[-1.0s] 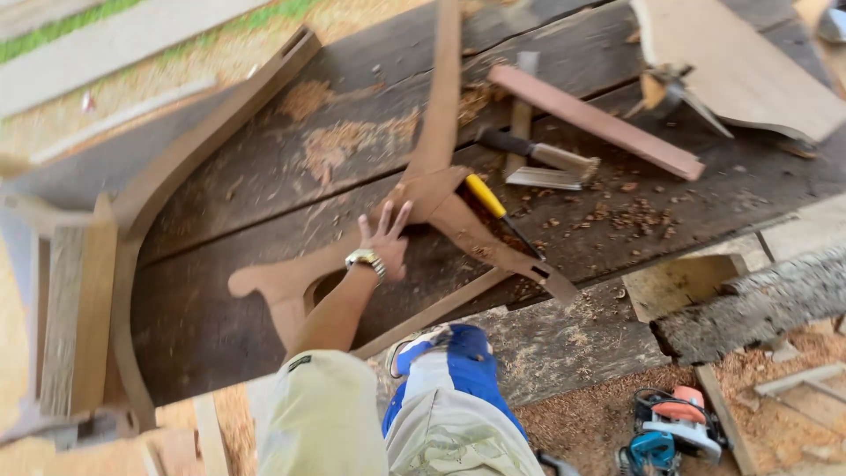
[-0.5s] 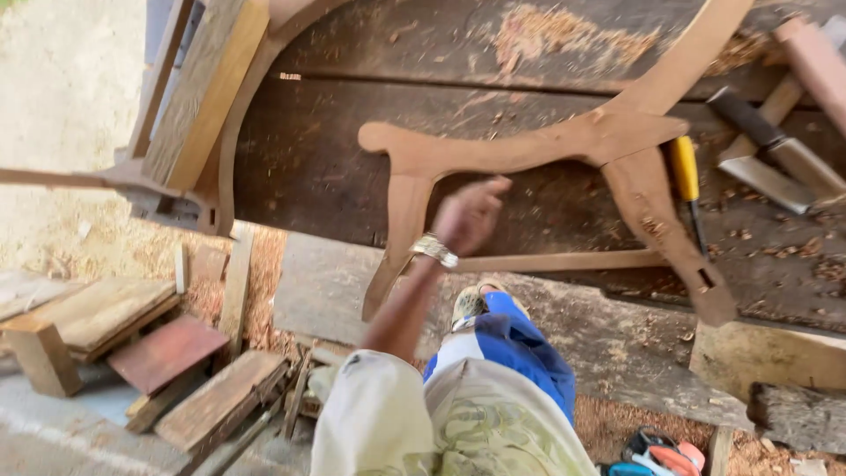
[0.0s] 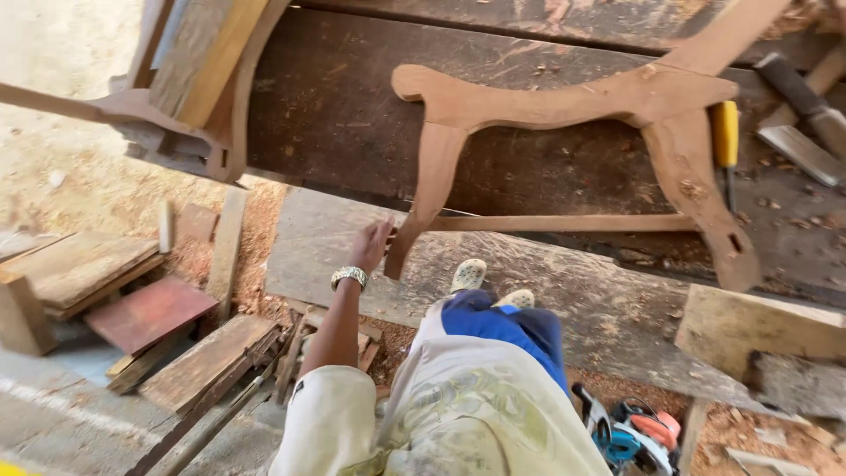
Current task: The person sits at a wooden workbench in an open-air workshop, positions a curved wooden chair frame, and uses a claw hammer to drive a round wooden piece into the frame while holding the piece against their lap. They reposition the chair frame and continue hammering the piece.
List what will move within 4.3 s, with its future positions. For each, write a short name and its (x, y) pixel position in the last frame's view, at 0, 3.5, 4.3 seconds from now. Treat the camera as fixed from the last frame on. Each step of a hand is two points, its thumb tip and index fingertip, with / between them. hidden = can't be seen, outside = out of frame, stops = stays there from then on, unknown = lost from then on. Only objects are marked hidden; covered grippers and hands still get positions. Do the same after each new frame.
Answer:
chair side frame with upright rail: (254, 46) (254, 46) outside
claw hammer: hidden (504, 245) (302, 121)
left hand: (388, 219)/(390, 228) (176, 39)/(122, 16) (50, 77)/(42, 67)
right hand: (558, 458)/(585, 447) (458, 264)/(461, 264) (288, 99)/(304, 109)

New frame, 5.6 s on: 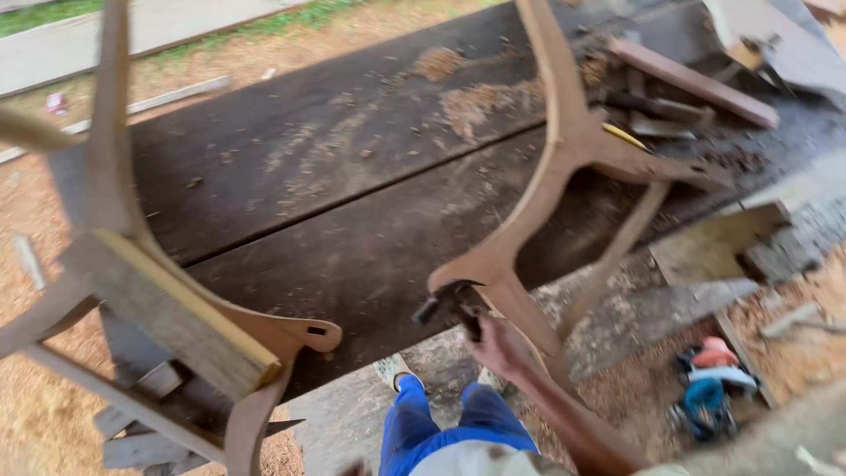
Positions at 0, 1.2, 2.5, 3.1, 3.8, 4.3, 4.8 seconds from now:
curved wooden chair side frame: (549, 178) (554, 255) (511, 205) (502, 223) (520, 226) (527, 226) (538, 216)
claw hammer: (465, 315) outside (761, 364) outside outside outside outside
right hand: (465, 337)/(473, 323) outside (740, 338)/(749, 331) outside outside outside outside

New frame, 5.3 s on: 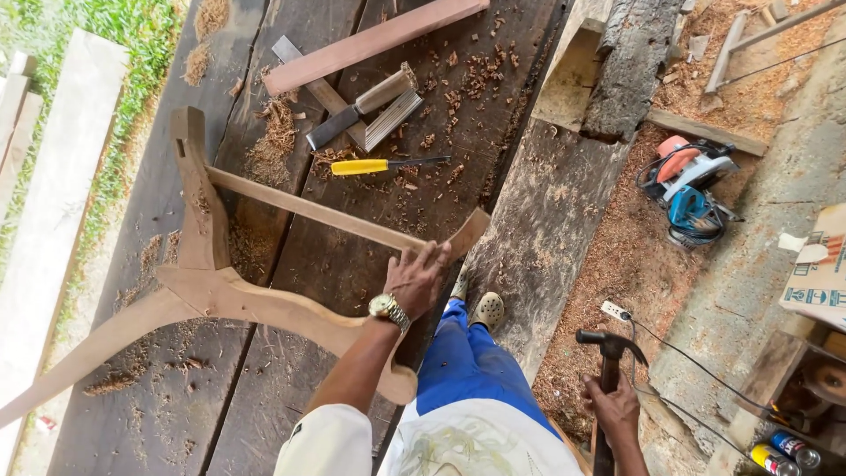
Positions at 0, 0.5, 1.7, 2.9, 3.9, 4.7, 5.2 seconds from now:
curved wooden chair side frame: (262, 304) (255, 278) (279, 279) (301, 285) (232, 196) (204, 155) (204, 155)
claw hammer: (609, 377) (598, 376) (584, 403) (634, 443) (536, 379) (503, 385) (515, 383)
left hand: (433, 275)/(447, 243) (437, 230)/(446, 196) (474, 209)/(476, 187) (482, 209)/(470, 187) (479, 215)/(481, 200) (360, 274)/(384, 266) (359, 278)/(379, 275)
right hand: (588, 375)/(601, 367) (578, 374)/(596, 365) (565, 409)/(590, 400) (615, 448)/(643, 446) (517, 372)/(543, 383) (476, 372)/(514, 389) (482, 364)/(503, 385)

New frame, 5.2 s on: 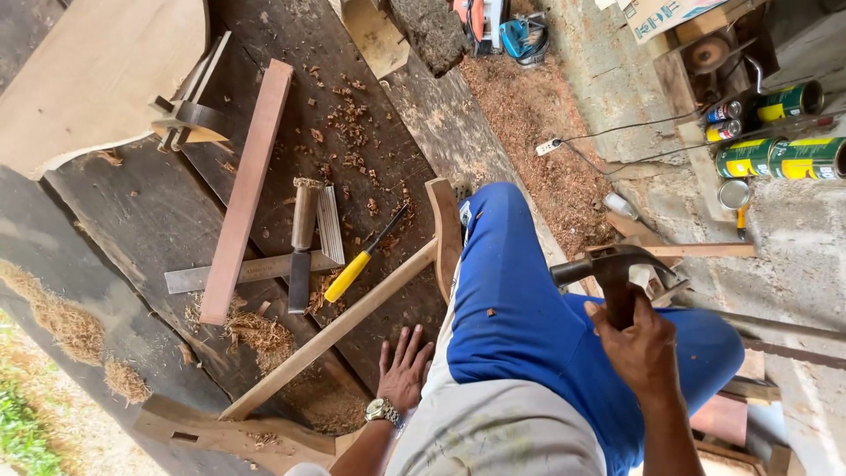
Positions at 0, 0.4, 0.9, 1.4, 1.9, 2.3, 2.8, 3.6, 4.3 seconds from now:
claw hammer: (617, 297) (635, 319) (624, 313) (591, 314) (539, 302) (515, 292) (521, 295) (537, 291) (531, 293)
chisel with round wooden handle: (303, 241) (303, 241) (303, 241) (303, 241) (303, 241) (303, 241) (285, 227) (477, 214) (500, 197)
left hand: (427, 366)/(429, 346) (427, 362)/(429, 343) (414, 384)/(410, 356) (355, 307)/(341, 324) (359, 296)/(353, 283) (306, 291)/(297, 283) (297, 247)/(265, 221) (480, 236)/(485, 192) (494, 224)/(485, 177)
right hand: (590, 313)/(612, 306) (606, 329)/(631, 319) (594, 317)/(613, 314) (572, 325)/(578, 306) (525, 323)/(542, 293) (505, 317)/(517, 287) (507, 316)/(526, 286) (522, 311)/(540, 284) (520, 314)/(534, 288)

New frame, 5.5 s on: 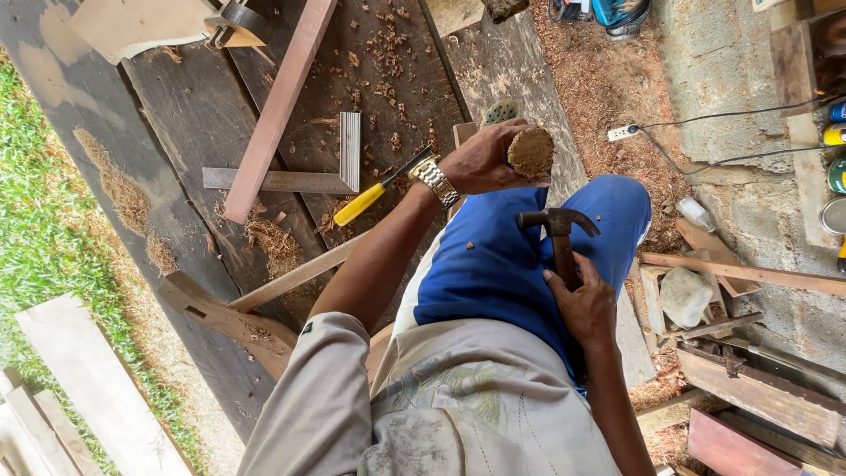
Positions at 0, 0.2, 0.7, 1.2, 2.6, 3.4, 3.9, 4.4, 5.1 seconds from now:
claw hammer: (563, 257) (564, 257) (564, 257) (564, 258) (584, 245) (574, 185) (620, 192) (610, 193) (575, 198)
chisel with round wooden handle: (527, 153) (528, 152) (528, 151) (529, 142) (524, 144) (514, 150) (517, 146) (515, 146) (511, 139)
left hand: (548, 189)/(544, 155) (547, 189)/(543, 155) (547, 187)/(544, 154) (547, 176)/(546, 144) (535, 175)/(541, 138) (527, 182)/(537, 137) (526, 184)/(536, 141) (530, 187)/(536, 139) (532, 171)/(537, 141)
right hand: (546, 272)/(569, 253) (546, 273)/(570, 254) (545, 273)/(570, 254) (546, 275)/(570, 255) (561, 260)/(588, 238) (561, 214)/(594, 170) (575, 221)/(627, 177) (566, 226)/(619, 180) (550, 224)/(585, 182)

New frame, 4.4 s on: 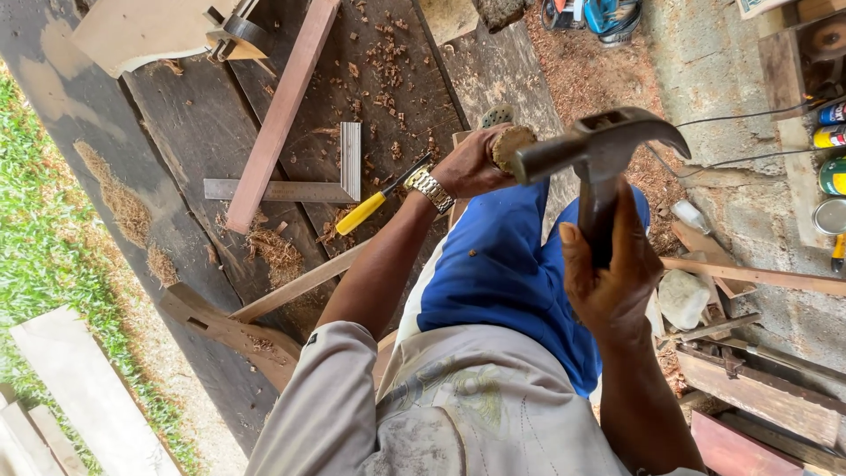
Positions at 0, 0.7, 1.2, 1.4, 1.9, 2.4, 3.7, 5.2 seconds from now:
claw hammer: (600, 192) (567, 198) (576, 198) (611, 206) (574, 205) (556, 214) (569, 303) (565, 282)
chisel with round wooden handle: (508, 148) (504, 141) (504, 148) (510, 158) (503, 159) (503, 182) (491, 224) (440, 150)
left hand: (523, 188)/(528, 142) (525, 173)/(529, 143) (522, 178)/(527, 150) (522, 190)/(530, 154) (518, 198)/(528, 161) (521, 206)/(521, 160) (517, 257)/(526, 249) (468, 159)/(463, 129)
right hand: (558, 224)/(609, 179) (543, 224)/(576, 181) (550, 222)/(586, 180) (566, 227)/(606, 187) (542, 231)/(583, 189) (533, 240)/(563, 207) (548, 311)/(575, 305) (554, 300)/(576, 280)

